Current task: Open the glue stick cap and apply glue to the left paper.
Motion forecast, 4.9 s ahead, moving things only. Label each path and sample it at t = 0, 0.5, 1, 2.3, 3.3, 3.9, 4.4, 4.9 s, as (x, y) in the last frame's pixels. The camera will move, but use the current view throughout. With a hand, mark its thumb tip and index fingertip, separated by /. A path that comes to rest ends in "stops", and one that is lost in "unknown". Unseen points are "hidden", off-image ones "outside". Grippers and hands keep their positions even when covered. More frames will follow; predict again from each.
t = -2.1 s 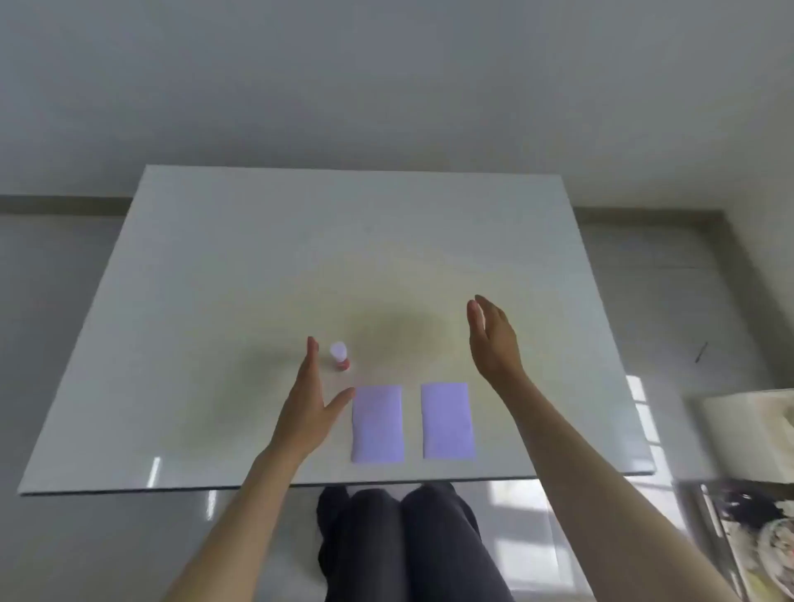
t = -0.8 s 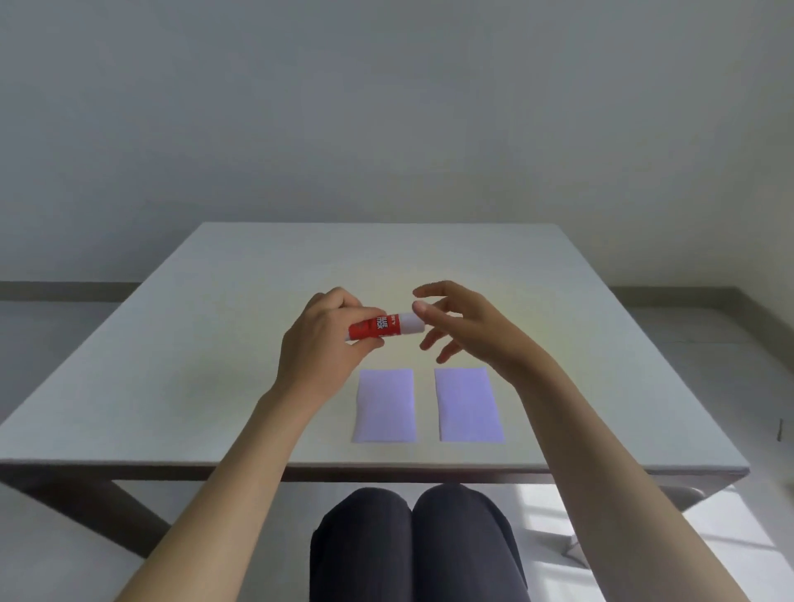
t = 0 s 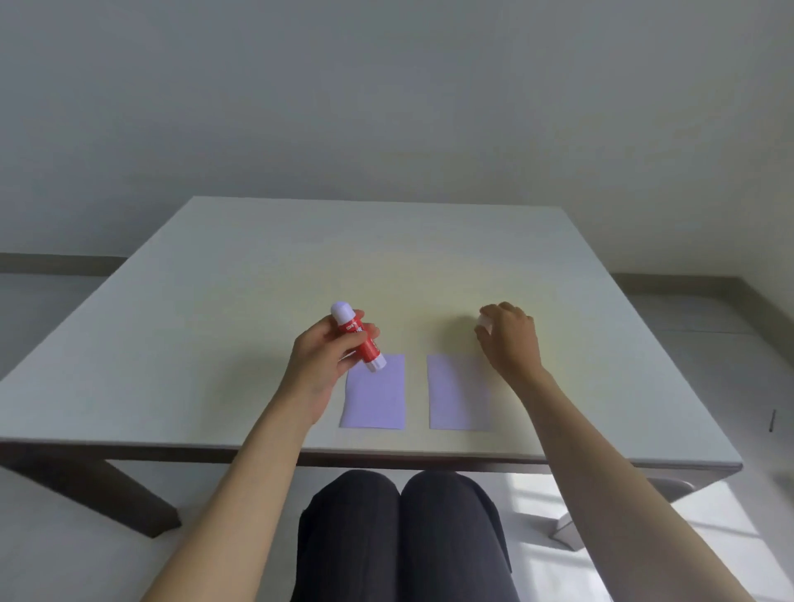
red glue stick: (360, 338) (367, 317) (369, 314) (380, 385) (424, 387) (379, 393) (391, 378) (421, 352)
left hand: (362, 331)/(364, 317) (365, 308)/(363, 301) (368, 309)/(367, 293) (363, 403)/(347, 329) (361, 410)/(357, 346) (365, 412)/(360, 346) (363, 413)/(358, 346) (358, 371)/(339, 310)
right hand: (489, 329)/(486, 322) (400, 320)/(389, 336) (399, 319)/(382, 356) (382, 388)/(369, 361) (425, 391)/(413, 365) (381, 396)/(370, 370) (392, 378)/(383, 355) (431, 359)/(416, 351)

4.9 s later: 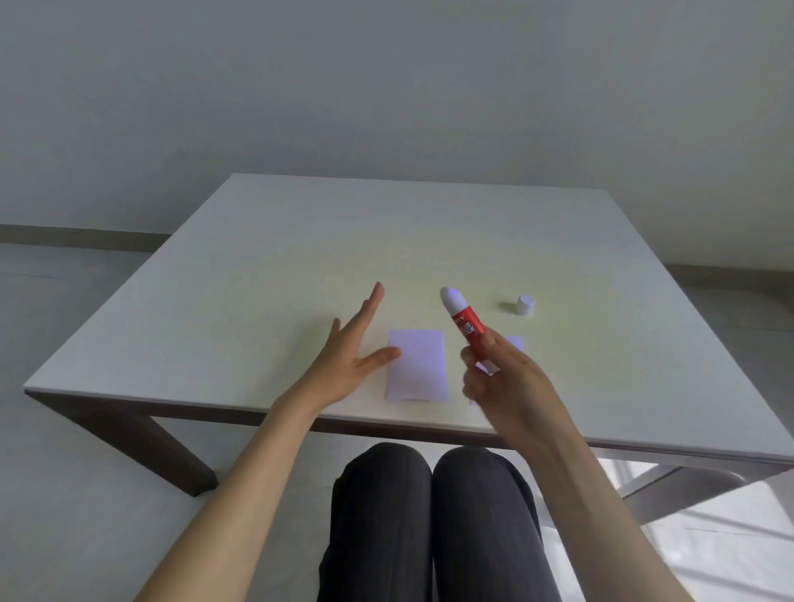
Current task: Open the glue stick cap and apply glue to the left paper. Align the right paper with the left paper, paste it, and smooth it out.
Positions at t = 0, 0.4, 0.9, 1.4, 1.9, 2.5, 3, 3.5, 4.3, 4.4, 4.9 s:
red glue stick: (469, 326) (414, 314) (366, 268) (365, 276) stops
lavender paper with printed side: (417, 365) (417, 365) (417, 365) (416, 362) (440, 344) (493, 330) (501, 360) (502, 364) (491, 368) (477, 363) (446, 356)
left hand: (402, 344)/(383, 284) (420, 315)/(424, 314) (368, 264)/(365, 274) (368, 279)/(366, 278) (373, 310)/(377, 320) (461, 341)/(464, 350) (469, 363)/(466, 371) (471, 367)/(465, 372) (470, 370)/(479, 338) (460, 370)/(466, 332) (431, 377)/(432, 326)
right hand: (479, 334)/(463, 326) (435, 362)/(429, 342) (431, 384)/(420, 366) (389, 408)/(403, 371) (458, 364)/(458, 373) (525, 356)/(522, 365) (531, 383)/(535, 397) (533, 391)/(535, 401) (516, 392)/(510, 371) (501, 388)/(496, 365) (444, 387)/(451, 341)

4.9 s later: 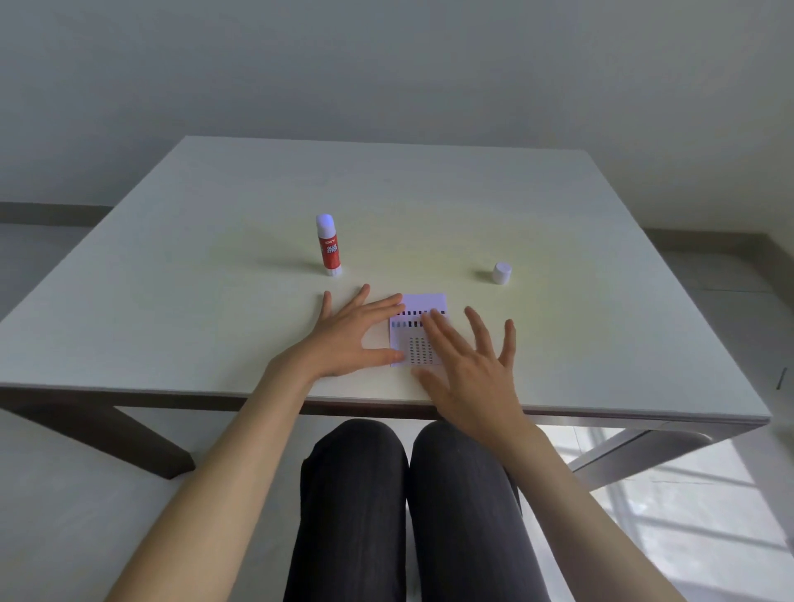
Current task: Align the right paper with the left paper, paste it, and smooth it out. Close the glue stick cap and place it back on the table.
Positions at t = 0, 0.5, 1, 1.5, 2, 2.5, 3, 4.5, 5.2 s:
red glue stick: (329, 246) (329, 246) (329, 246) (329, 246) (329, 246) (329, 246) (327, 241) (399, 262) (387, 266)
left hand: (403, 351)/(404, 298) (405, 355)/(405, 296) (403, 354)/(403, 297) (403, 354)/(404, 299) (402, 355)/(404, 298) (388, 322)/(389, 272) (345, 243)/(335, 249) (409, 254)/(411, 254) (415, 262)/(389, 262)
right hand: (417, 361)/(424, 313) (386, 377)/(390, 316) (431, 355)/(440, 301) (388, 376)/(391, 317) (403, 355)/(417, 298) (423, 350)/(434, 293) (458, 323)/(469, 293) (406, 301)/(422, 299) (398, 304)/(431, 249)

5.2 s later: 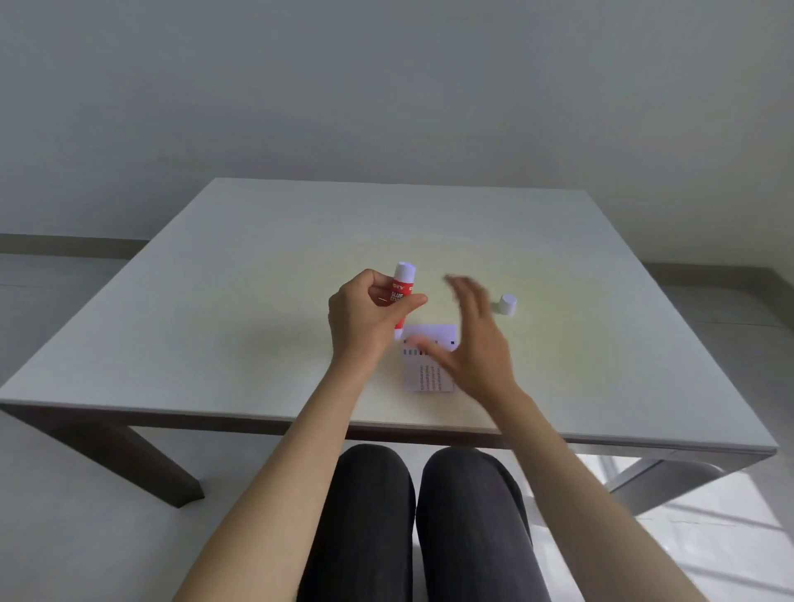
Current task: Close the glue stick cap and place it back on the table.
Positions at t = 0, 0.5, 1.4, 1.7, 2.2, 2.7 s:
red glue stick: (401, 297) (402, 306) (414, 321) (425, 321) (370, 283) (370, 290)
white glue stick cap: (506, 304) (489, 292) (438, 313) (446, 313) (365, 261) (369, 271)
left hand: (426, 293)/(403, 293) (424, 315)/(400, 306) (435, 325)/(414, 309) (448, 328)/(423, 313) (388, 276)/(360, 278) (392, 296)/(362, 292)
right hand: (411, 332)/(441, 281) (493, 293)/(490, 280) (434, 296)/(445, 322) (439, 291)/(455, 322) (453, 351)/(447, 349) (450, 356)/(440, 349)

